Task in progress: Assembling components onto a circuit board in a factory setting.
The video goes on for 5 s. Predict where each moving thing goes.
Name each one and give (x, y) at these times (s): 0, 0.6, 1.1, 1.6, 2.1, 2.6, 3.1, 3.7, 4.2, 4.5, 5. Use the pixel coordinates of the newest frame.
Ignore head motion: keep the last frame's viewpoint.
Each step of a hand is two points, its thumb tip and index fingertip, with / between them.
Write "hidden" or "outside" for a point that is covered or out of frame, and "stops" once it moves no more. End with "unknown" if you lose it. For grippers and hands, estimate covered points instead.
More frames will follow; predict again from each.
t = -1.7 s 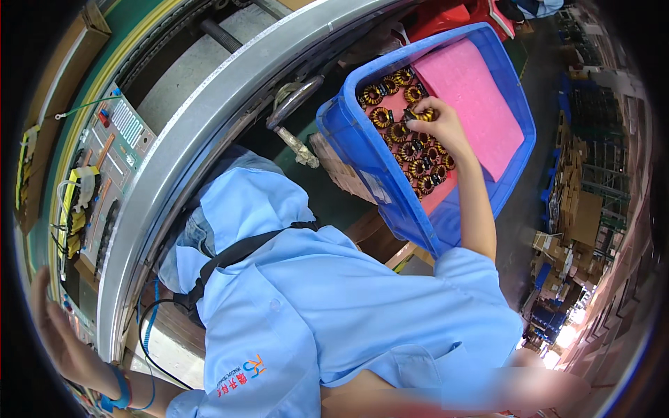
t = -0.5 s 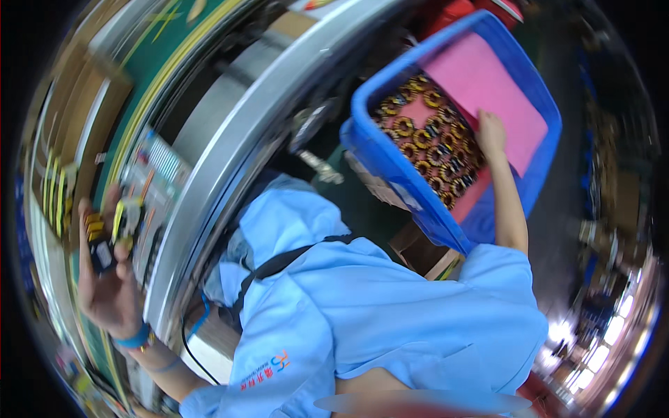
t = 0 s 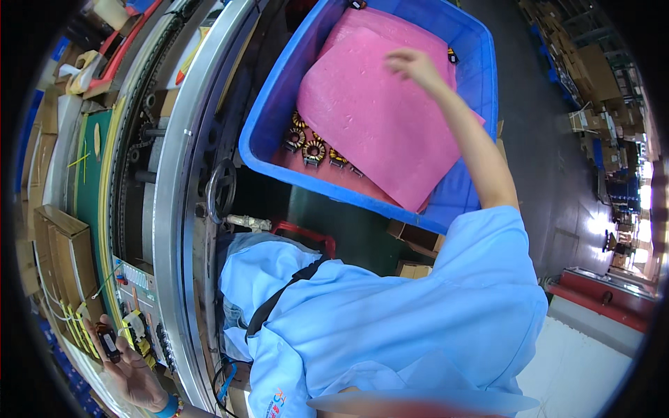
copper-wound toroidal inductor: (108, 341) (101, 340) (111, 315) (115, 304) (117, 304) (124, 294) (122, 302) (126, 298) (119, 298) (116, 295) (116, 301)
copper-wound toroidal inductor: hidden hidden hidden hidden hidden hidden hidden outside (125, 238) (125, 290) (139, 306)
pink foam sheet: (382, 115) (344, 126) stops
left hand: (114, 365)/(90, 323) (109, 336)/(94, 327) (129, 304)/(99, 303) (132, 300)/(106, 295) (136, 303)/(106, 294) (136, 294)/(108, 280) (131, 305)/(106, 290) (131, 300)/(114, 288) (129, 301)/(116, 298) (130, 302)/(117, 295) (132, 360)/(113, 355)
right hand: (389, 66)/(384, 59) (464, 51)/(467, 53) (454, 51)/(459, 49) (461, 59)/(466, 55) (459, 51)/(463, 47) (473, 54)/(471, 52) (461, 51)/(463, 51) outside (116, 235)/(109, 216) (132, 282)/(110, 280) (137, 288)/(138, 308)

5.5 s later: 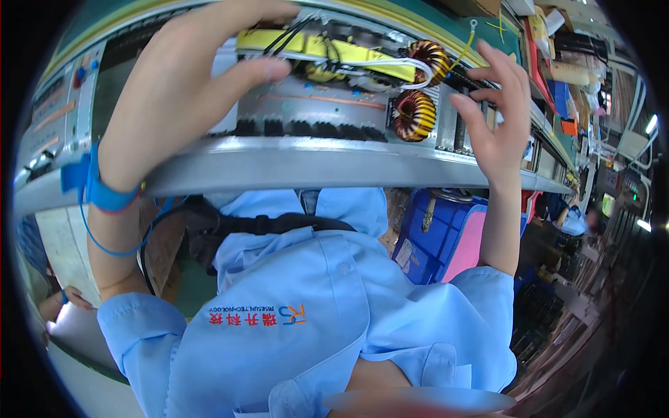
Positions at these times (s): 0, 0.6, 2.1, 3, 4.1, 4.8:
copper-wound toroidal inductor: (428, 62) (425, 66) (415, 57) (416, 65) (335, 21) (528, 130)
copper-wound toroidal inductor: (413, 115) (413, 130) (413, 125) (414, 127) (336, 77) (518, 157)
circuit board with transformers fitted: (334, 86) (325, 93) (321, 78) (325, 76) (289, 56) (502, 143)
left hand: (258, 67)/(285, 12) (260, 104)/(283, 37) (236, 104)/(275, 39) (230, 97)/(279, 37) (195, 38)/(201, 7) (478, 112)/(446, 53)
right hand: (463, 95)/(472, 59) (427, 99)/(428, 48) (422, 90)/(415, 53) (434, 93)/(414, 57) (506, 191)/(515, 183) (455, 203)/(462, 184)

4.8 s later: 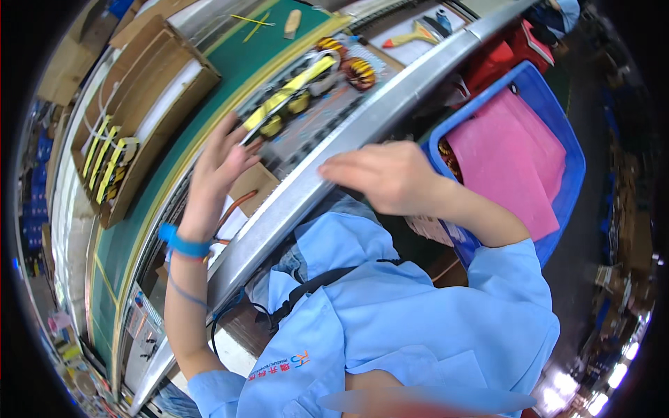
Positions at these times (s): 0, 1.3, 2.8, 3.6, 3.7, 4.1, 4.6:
circuit board with transformers fitted: (308, 104) (436, 14) (424, 7) stops
circuit board with copper bars: (143, 334) (154, 314) (220, 211) stops
yellow transformer with white lead: hidden hidden (131, 138) (212, 158) (210, 160) (205, 175) (228, 161)
yellow transformer with black leads: hidden hidden (115, 159) (134, 205) (137, 211) (149, 235) (173, 234)
left hand: (238, 147)/(235, 116) (127, 332)/(142, 342) (112, 171)/(112, 156) (113, 180)/(100, 163) (115, 194)/(97, 179) (147, 244)/(136, 223) (177, 246)/(161, 225)
right hand: (358, 179)/(327, 170) (467, 51)/(441, 34) (138, 133)/(123, 135) (213, 169)/(195, 147) (212, 172)/(192, 150) (210, 185)/(192, 165) (230, 171)/(208, 151)

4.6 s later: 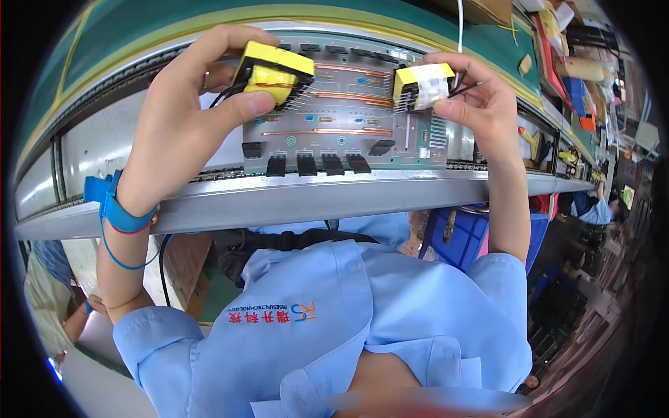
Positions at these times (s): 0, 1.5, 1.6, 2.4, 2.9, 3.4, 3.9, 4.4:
yellow transformer with white lead: (423, 87) (369, 92) (369, 93) (375, 88) stops
yellow transformer with black leads: (274, 75) (276, 81) (275, 83) (266, 76) (313, 85) (317, 81) (326, 85) (332, 85)
left hand: (262, 96)/(267, 42) (264, 110)/(266, 48) (263, 112)/(265, 49) (258, 107)/(262, 47) (272, 110)/(321, 64) (280, 105)/(338, 66) (288, 110)/(342, 68) (287, 111)/(347, 66)
right hand: (432, 107)/(427, 57) (407, 112)/(390, 87) (404, 112)/(386, 85) (407, 141)/(394, 127) (406, 147)/(396, 130) (403, 139)/(397, 126) (399, 151)/(392, 140) (406, 145)/(393, 129)

